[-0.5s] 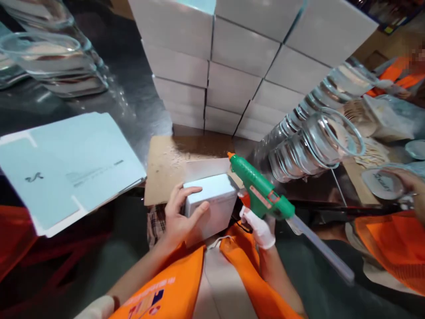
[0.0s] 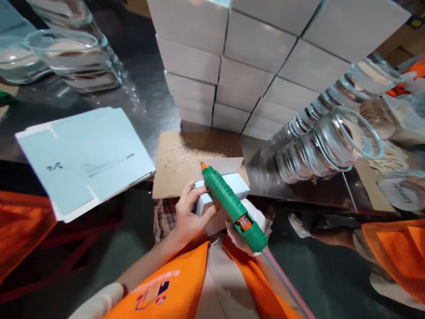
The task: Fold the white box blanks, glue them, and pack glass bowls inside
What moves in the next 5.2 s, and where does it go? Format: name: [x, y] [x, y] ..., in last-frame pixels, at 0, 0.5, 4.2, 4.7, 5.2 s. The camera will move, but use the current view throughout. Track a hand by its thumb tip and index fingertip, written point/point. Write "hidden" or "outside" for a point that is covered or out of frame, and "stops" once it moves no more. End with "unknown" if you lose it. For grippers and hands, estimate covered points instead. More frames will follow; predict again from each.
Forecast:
white cardboard box: [219, 199] [208, 199] hidden hidden hidden
white cardboard box: [86, 161] [86, 161] [190, 229] [224, 204] [221, 211]
green hot glue gun: [234, 209] [265, 181] [250, 171] stops
left hand: [213, 201]/[210, 191] [200, 199]/[194, 189] [200, 245]/[207, 212] [197, 230]/[202, 207] [206, 231]/[201, 213]
right hand: [227, 215]/[229, 212] [247, 190]/[245, 191] [229, 243]/[222, 233] unknown

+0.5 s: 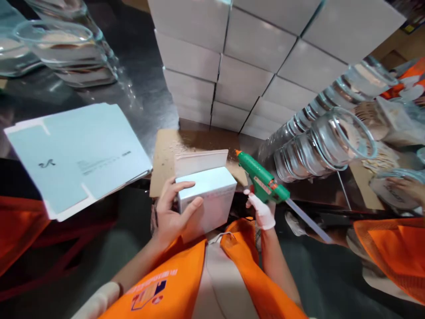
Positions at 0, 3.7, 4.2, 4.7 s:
white cardboard box: [78, 158] [188, 227] [222, 202] [219, 209]
green hot glue gun: [262, 179] [248, 169] stops
left hand: [198, 196]/[192, 187] [198, 243]/[205, 210] [195, 228]/[200, 205] [204, 229]/[199, 211]
right hand: [245, 188]/[243, 189] [227, 240]/[219, 231] unknown

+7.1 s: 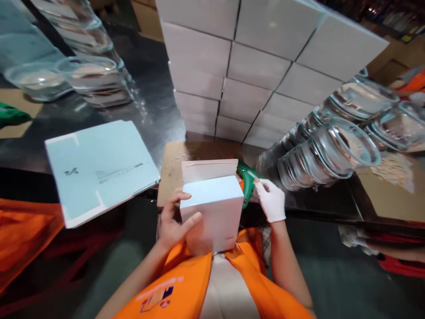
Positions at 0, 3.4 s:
white cardboard box: [211, 208] [216, 183]
green hot glue gun: [248, 180] [246, 201]
glass bowl with lid: [351, 147] [215, 188]
left hand: [198, 211]/[188, 200] [199, 211]/[196, 185]
right hand: [251, 179]/[249, 186] [250, 202]/[248, 163]

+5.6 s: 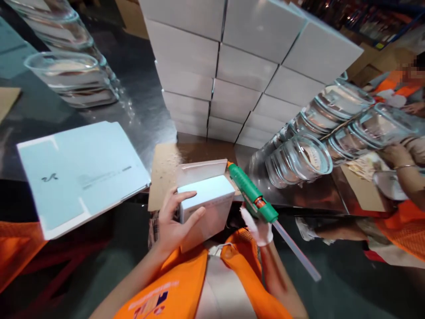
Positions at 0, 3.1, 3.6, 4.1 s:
white cardboard box: [205, 206] outside stops
white cardboard box: [81, 175] [165, 195] [190, 236] [211, 208]
green hot glue gun: [252, 193] [241, 175] stops
right hand: [239, 204]/[242, 208] [235, 188]/[228, 170] [225, 223]/[211, 237] [226, 230]/[239, 192]

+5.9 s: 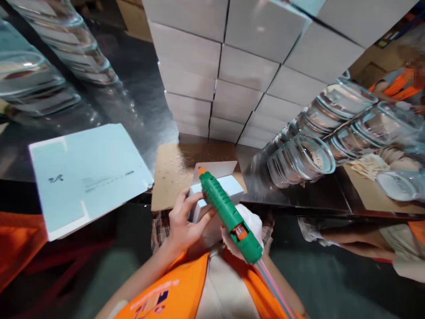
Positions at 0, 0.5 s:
green hot glue gun: [229, 215] [253, 193]
left hand: [207, 206]/[205, 196] [196, 210]/[190, 200]
right hand: [218, 224]/[223, 223] [239, 204]/[238, 206]

